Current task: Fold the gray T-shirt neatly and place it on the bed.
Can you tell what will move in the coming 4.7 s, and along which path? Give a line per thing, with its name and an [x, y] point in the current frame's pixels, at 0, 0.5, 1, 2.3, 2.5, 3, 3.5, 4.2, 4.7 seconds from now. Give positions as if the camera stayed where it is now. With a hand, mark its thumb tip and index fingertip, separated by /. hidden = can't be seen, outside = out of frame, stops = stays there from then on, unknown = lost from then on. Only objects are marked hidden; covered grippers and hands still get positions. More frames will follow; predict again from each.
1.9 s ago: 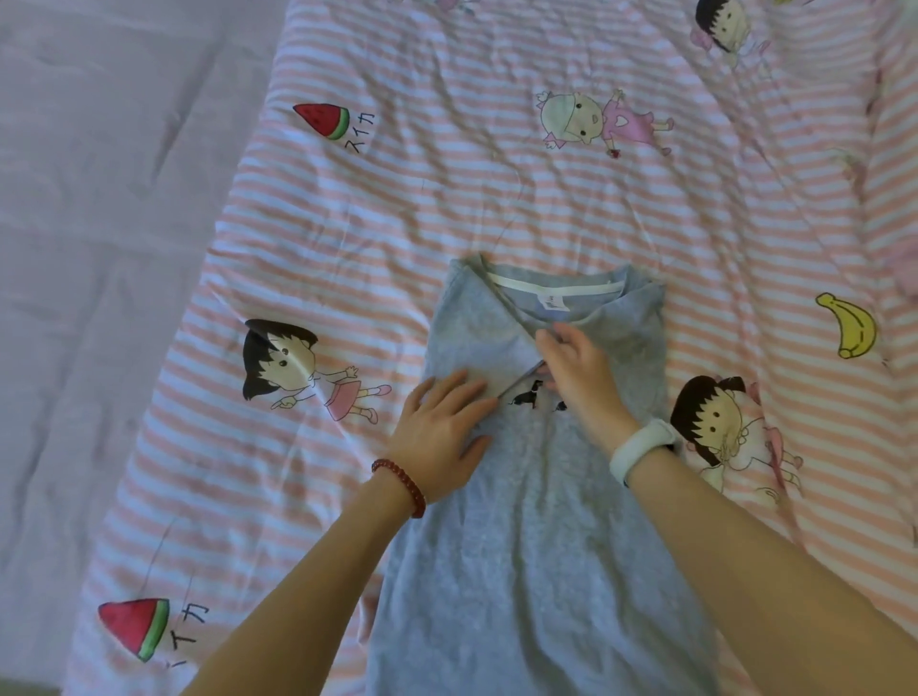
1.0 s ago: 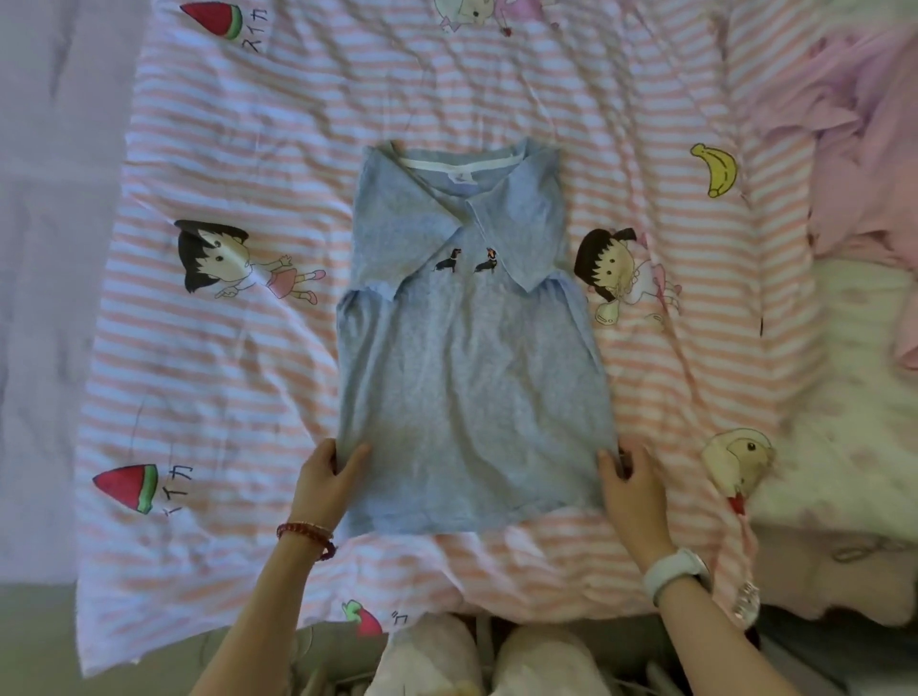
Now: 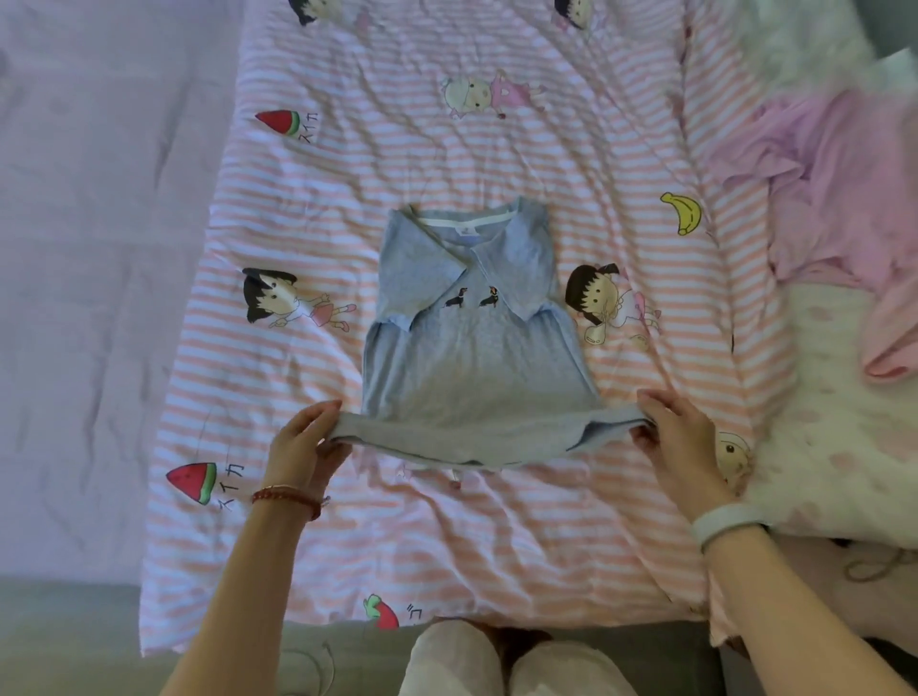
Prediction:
gray T-shirt: [476, 352] [469, 270] [468, 279] [462, 330] [467, 302] [463, 300] [468, 312] [465, 306] [391, 296]
left hand: [334, 411]/[339, 406] [330, 213]/[338, 211] [382, 310]/[370, 315] [343, 346]/[338, 331] [348, 293]/[353, 285] [378, 293]/[362, 277] [402, 308]/[385, 276] [454, 334]/[450, 298] [334, 306]/[357, 306]
right hand: [636, 399]/[636, 393] [592, 200]/[595, 202] [563, 298]/[560, 303] [585, 355]/[598, 348] [578, 289]/[578, 289] [557, 281]/[557, 265] [556, 318]/[561, 289] [542, 297]/[549, 296] [371, 293]/[376, 280]

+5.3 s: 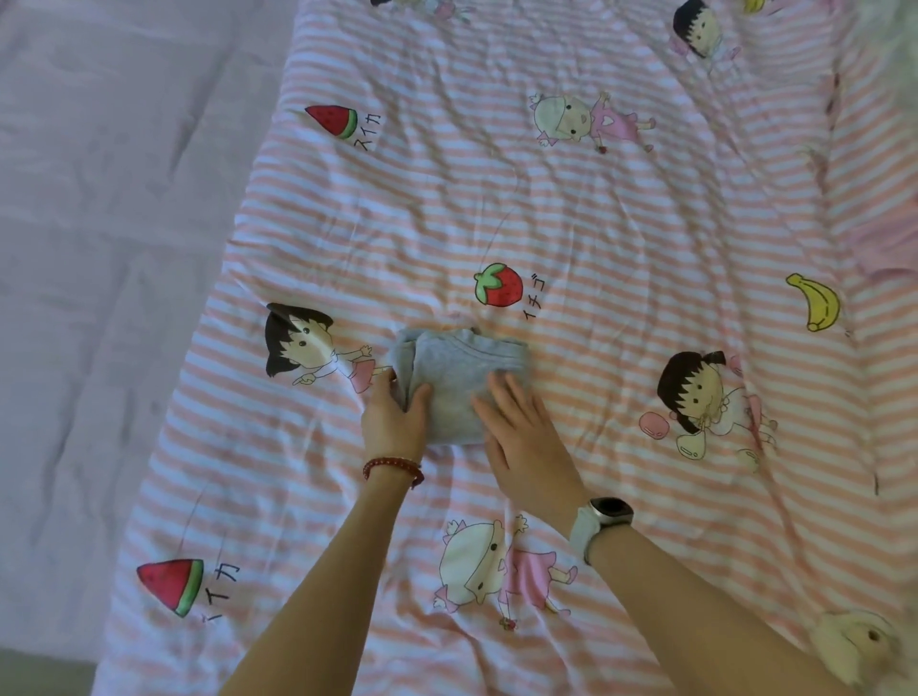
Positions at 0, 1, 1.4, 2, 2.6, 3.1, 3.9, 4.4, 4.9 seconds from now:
gray T-shirt: [456, 385] [425, 625] outside outside outside outside outside outside outside
left hand: [420, 382]/[399, 377] [276, 584]/[317, 531] outside outside outside outside outside outside outside
right hand: [487, 424]/[474, 382] [458, 623]/[434, 565] outside outside outside outside outside outside outside

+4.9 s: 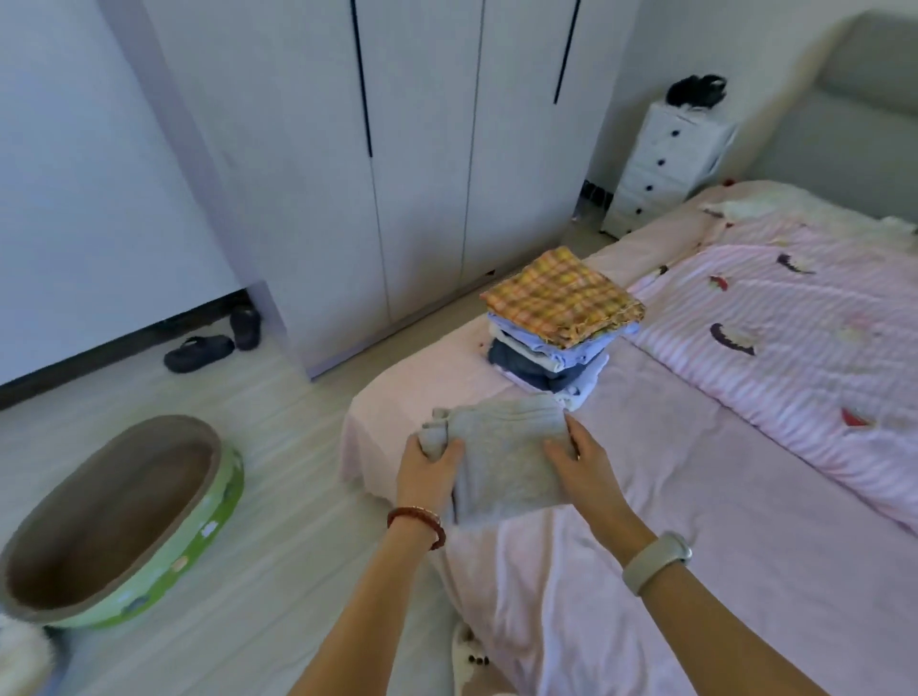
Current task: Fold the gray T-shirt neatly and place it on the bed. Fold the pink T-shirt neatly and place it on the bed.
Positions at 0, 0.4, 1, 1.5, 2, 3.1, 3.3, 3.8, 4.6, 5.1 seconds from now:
gray T-shirt: [502, 456] [567, 262] [562, 282] [560, 291] [560, 291] [560, 291] [560, 291] hidden hidden hidden
left hand: [458, 436]/[445, 431] [538, 254]/[515, 251] [564, 287]/[549, 271] [565, 296]/[555, 279] [510, 205]/[515, 195] [405, 153]/[415, 149] [478, 123]/[490, 120] [599, 72]/[611, 72] [738, 80]/[750, 80] [825, 124]/[839, 130]
right hand: [545, 434]/[542, 404] [598, 239]/[602, 227] [578, 274]/[573, 265] [582, 286]/[580, 275] [557, 209]/[555, 213] [443, 174]/[450, 179] [504, 142]/[514, 146] [620, 93]/[630, 99] [754, 106]/[768, 109] [823, 142]/[835, 151]

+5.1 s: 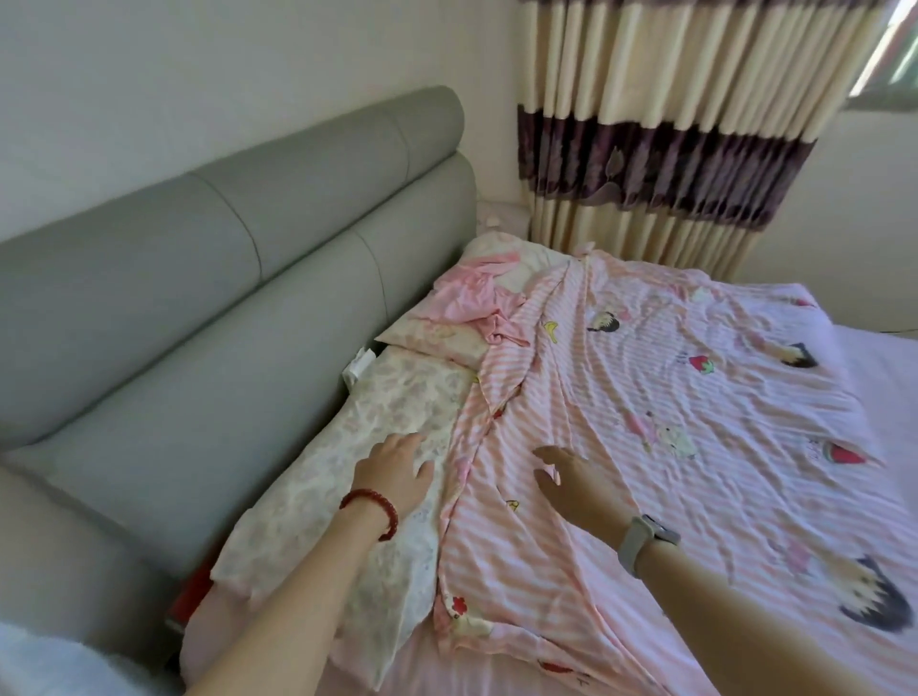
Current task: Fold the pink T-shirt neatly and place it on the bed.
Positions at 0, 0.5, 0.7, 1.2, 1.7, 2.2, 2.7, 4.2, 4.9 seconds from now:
pink T-shirt: [476, 296] [476, 296] [476, 296] [470, 296] [477, 352] [523, 446] [586, 585] [645, 663] [786, 591]
left hand: [428, 452]/[423, 427] [471, 405]/[462, 380] [464, 409]/[451, 384] [458, 414]/[445, 389] [451, 413]/[441, 380] [552, 524]/[553, 522] [634, 594]/[645, 571] [636, 617]/[626, 628] [769, 403]/[759, 404]
right hand: [536, 464]/[532, 443] [510, 378]/[514, 368] [484, 356]/[485, 337] [493, 333]/[490, 324] [509, 407]/[506, 406] [639, 627]/[611, 585] outside/[703, 679] [802, 682]/[795, 689] outside

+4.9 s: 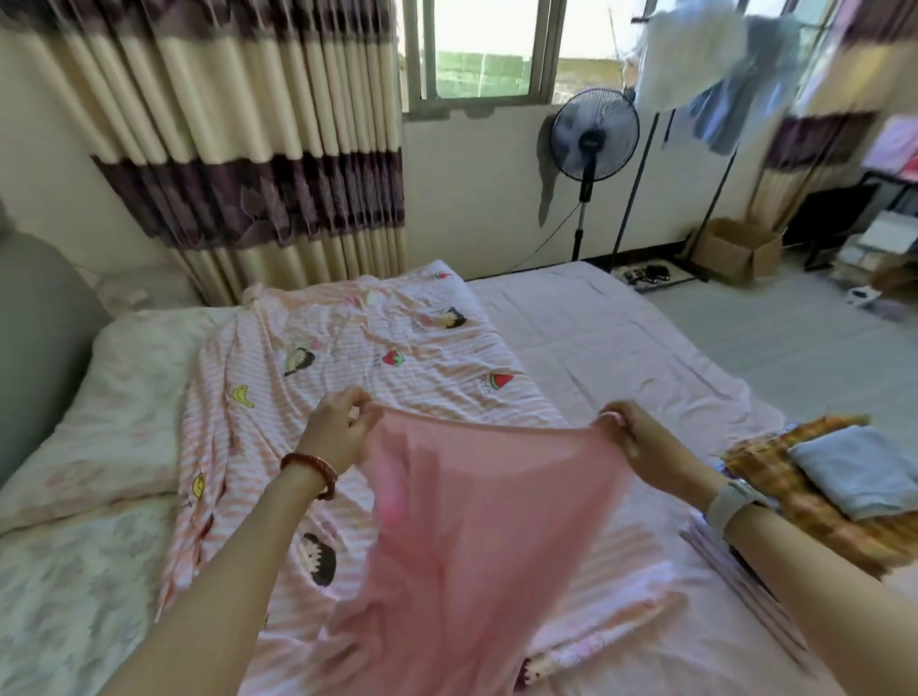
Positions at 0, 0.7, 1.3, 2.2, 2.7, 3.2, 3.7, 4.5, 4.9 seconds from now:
pink T-shirt: [466, 538] [506, 425] [521, 454] [558, 423] [664, 407] [579, 409] [467, 437] [464, 530] [468, 568]
left hand: [379, 405]/[373, 410] [518, 258]/[527, 243] [505, 257]/[537, 291] [461, 218]/[442, 244] [430, 20]/[429, 40] [318, 56]/[307, 77] [363, 290]/[354, 301] [371, 459]/[376, 454] [371, 622]/[374, 617]
right hand: [604, 422]/[598, 421] [543, 248]/[555, 229] [556, 311]/[543, 273] [749, 258]/[724, 247] outside [902, 107]/[877, 85] [564, 275]/[556, 276] [545, 439]/[534, 438] [582, 594]/[589, 584]

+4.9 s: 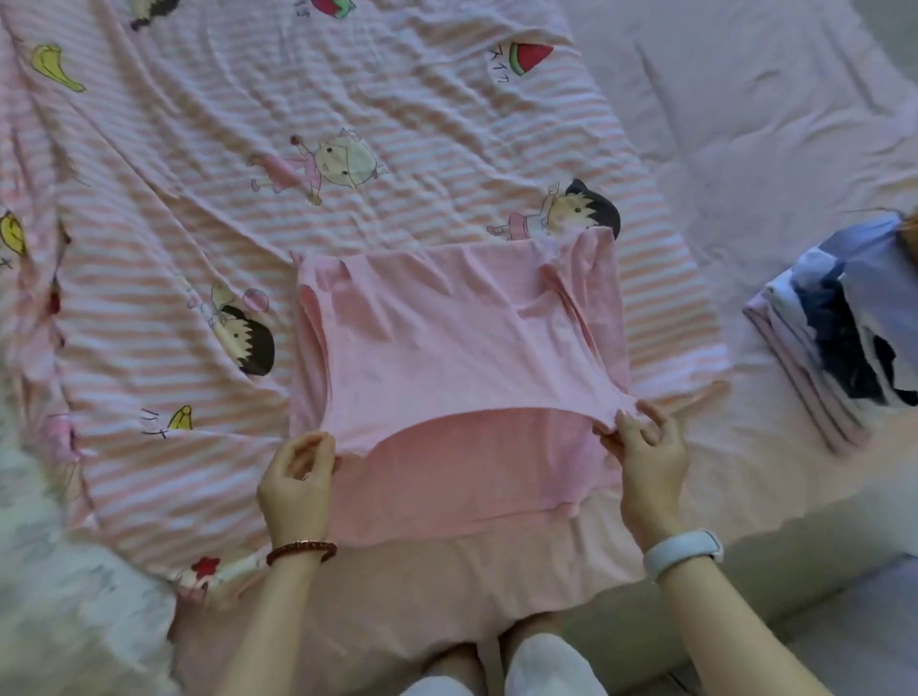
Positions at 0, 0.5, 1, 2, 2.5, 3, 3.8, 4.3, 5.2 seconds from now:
pink T-shirt: [462, 376] [455, 397] [452, 397] [455, 399] [469, 390] [461, 383] [492, 392] [449, 374] [473, 381]
left hand: [325, 439]/[326, 437] [349, 529]/[333, 517] [319, 334]/[300, 328] [397, 310]/[388, 278] [469, 317]/[454, 275] [469, 317]/[454, 276] [622, 298]/[613, 297] [581, 359]/[608, 325] [540, 378]/[549, 341]
right hand: [621, 411]/[633, 400] [599, 503]/[597, 494] [589, 327]/[594, 321] [619, 252]/[614, 244] [612, 248]/[616, 291] [635, 327]/[631, 326] [592, 467]/[591, 469] [613, 461]/[616, 459] [633, 308]/[634, 297]

